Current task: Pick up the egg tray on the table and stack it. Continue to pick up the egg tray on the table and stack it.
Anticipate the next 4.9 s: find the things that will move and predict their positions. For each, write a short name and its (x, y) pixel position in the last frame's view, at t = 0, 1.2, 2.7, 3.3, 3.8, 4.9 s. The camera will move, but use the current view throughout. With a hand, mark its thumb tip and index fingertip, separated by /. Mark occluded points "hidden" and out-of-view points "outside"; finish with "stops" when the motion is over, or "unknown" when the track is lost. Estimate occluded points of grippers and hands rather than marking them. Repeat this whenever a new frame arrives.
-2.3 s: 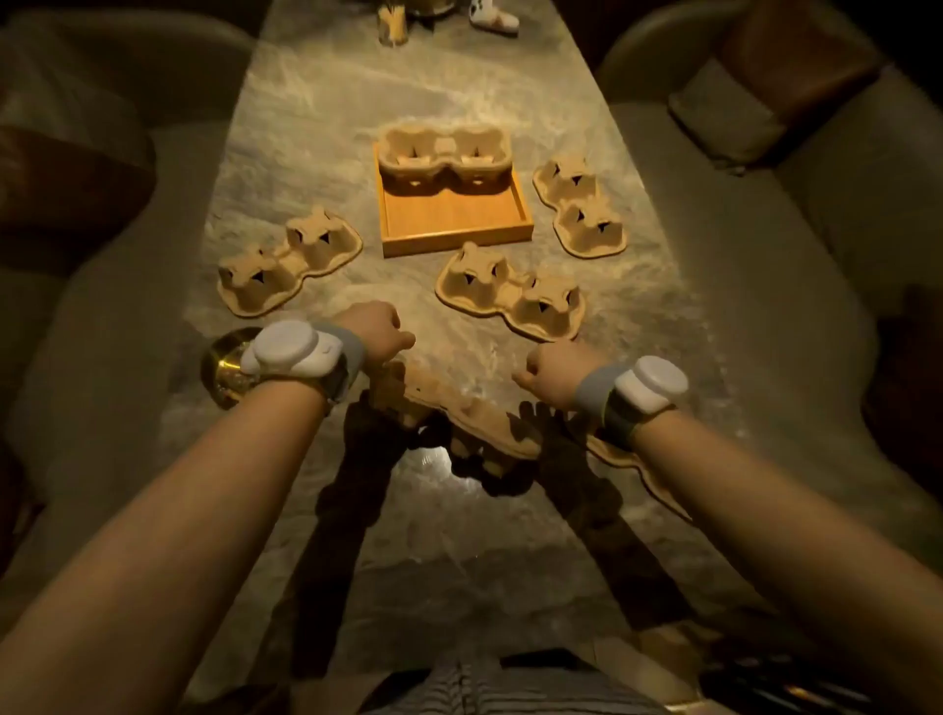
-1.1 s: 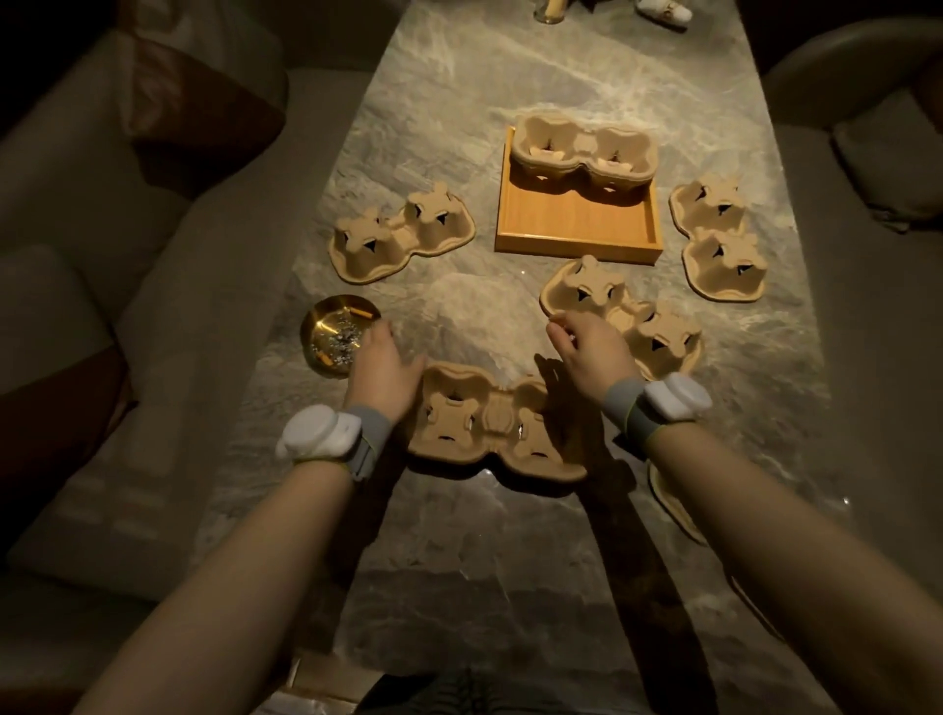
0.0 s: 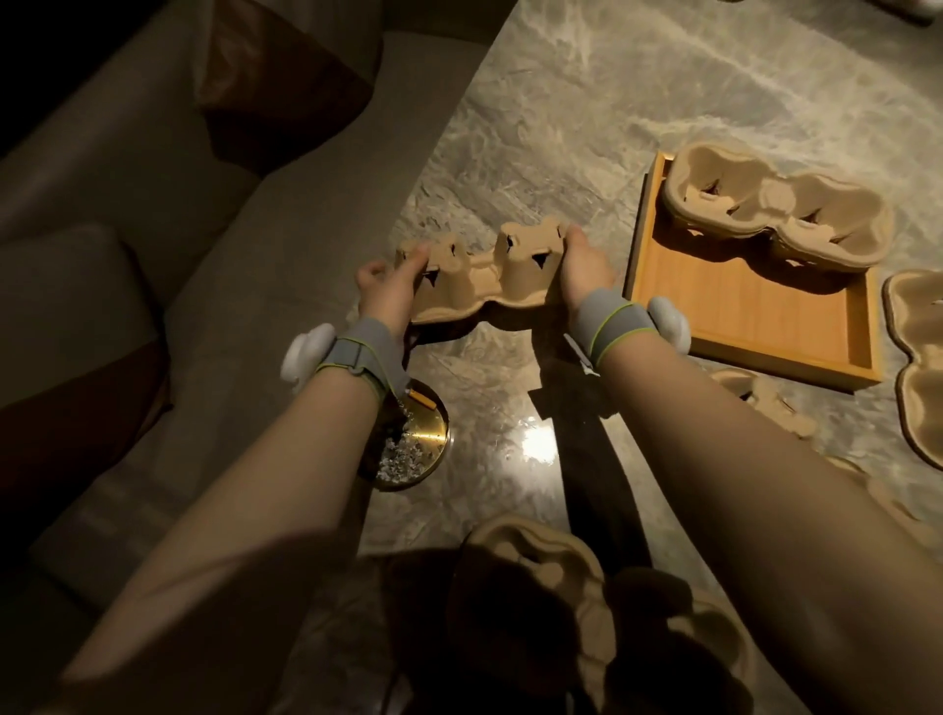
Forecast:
brown pulp two-cup tray: (483, 276) (596, 582) (564, 594) (564, 594) (564, 594) hidden
brown pulp two-cup tray: (813, 445) (813, 445) (842, 496) (849, 531) (650, 634) outside
left hand: (431, 245)/(386, 264) (489, 581)/(499, 491) (792, 475)/(805, 376) (674, 406)/(708, 371) (500, 492)/(517, 451) (787, 676)/(797, 569)
right hand: (557, 227)/(549, 258) (751, 648)/(762, 571) (851, 540)/(900, 490) outside/(928, 519) (797, 618)/(772, 674) outside

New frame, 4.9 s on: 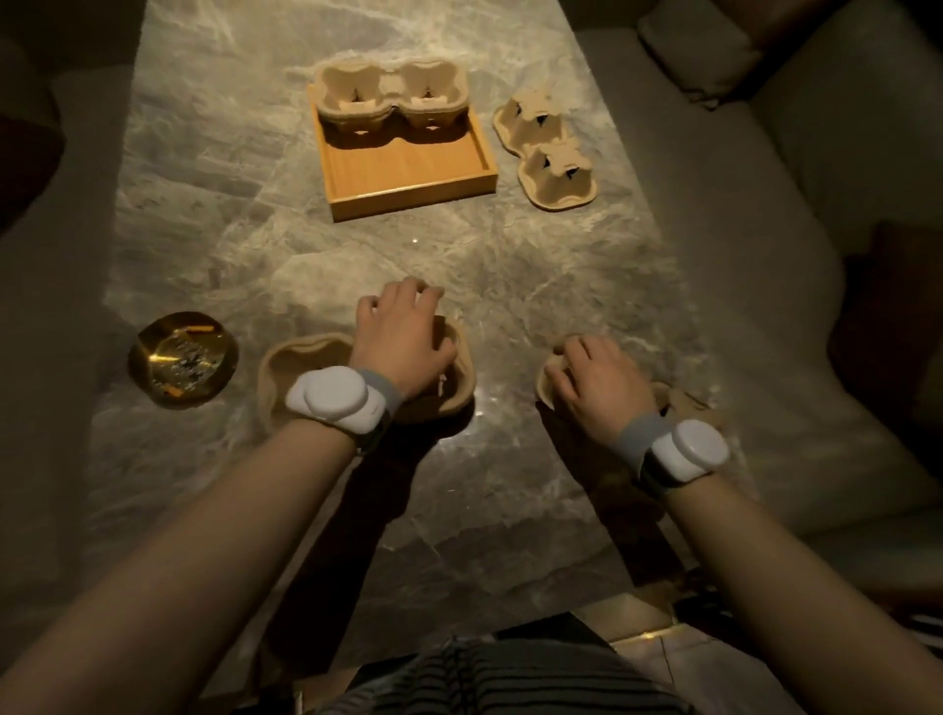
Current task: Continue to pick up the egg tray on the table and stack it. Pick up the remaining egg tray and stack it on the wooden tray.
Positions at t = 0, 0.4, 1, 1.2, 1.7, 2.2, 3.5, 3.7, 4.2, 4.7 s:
brown pulp two-cup tray: (619, 395) (620, 398) (636, 402) (634, 396) (581, 316) (422, 331) (379, 395) stops
left hand: (453, 333)/(441, 280) (584, 411)/(606, 331) (606, 412)/(627, 331) (580, 413)/(619, 333) (494, 278)/(491, 259) (326, 319)/(320, 312) (473, 180)/(463, 156) (507, 133)/(496, 99) (524, 139)/(509, 91) (536, 114)/(545, 74)
right hand: (551, 364)/(558, 352) (622, 438)/(649, 370) (651, 444)/(651, 382) (659, 427)/(654, 374) (673, 282)/(645, 293) (506, 300)/(514, 293) (558, 198)/(571, 175) (547, 179)/(573, 142) (531, 181)/(560, 142) (593, 149)/(581, 150)

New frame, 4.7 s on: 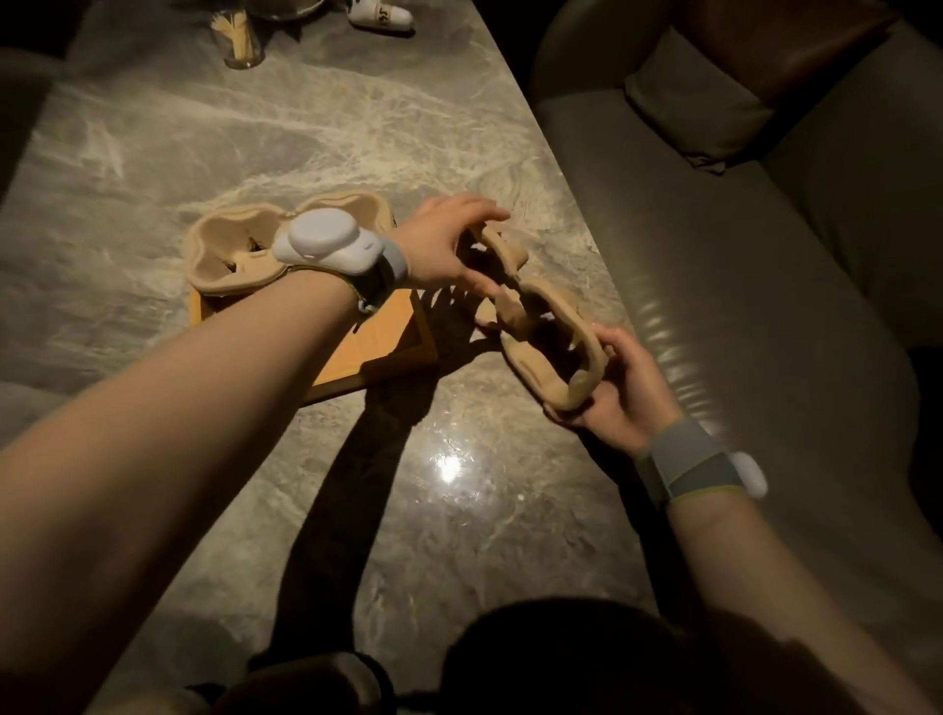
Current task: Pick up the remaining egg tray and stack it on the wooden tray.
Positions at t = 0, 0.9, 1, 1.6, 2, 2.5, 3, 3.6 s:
brown pulp two-cup tray: (528, 313) (266, 560) (243, 606) outside (241, 709) (224, 327) (264, 182) (291, 232)
left hand: (492, 277)/(505, 217) (83, 523)/(115, 470) (48, 599)/(85, 532) outside/(53, 695) (48, 707)/(83, 681) (61, 326)/(57, 360) (168, 209)/(171, 211) (203, 254)/(206, 269)
right hand: (576, 332)/(559, 325) (374, 567)/(395, 534) (349, 617)/(383, 573) (334, 707)/(373, 677) (344, 657)/(379, 641) (350, 277)/(370, 327) (355, 154)/(375, 192) (361, 189)/(392, 216)

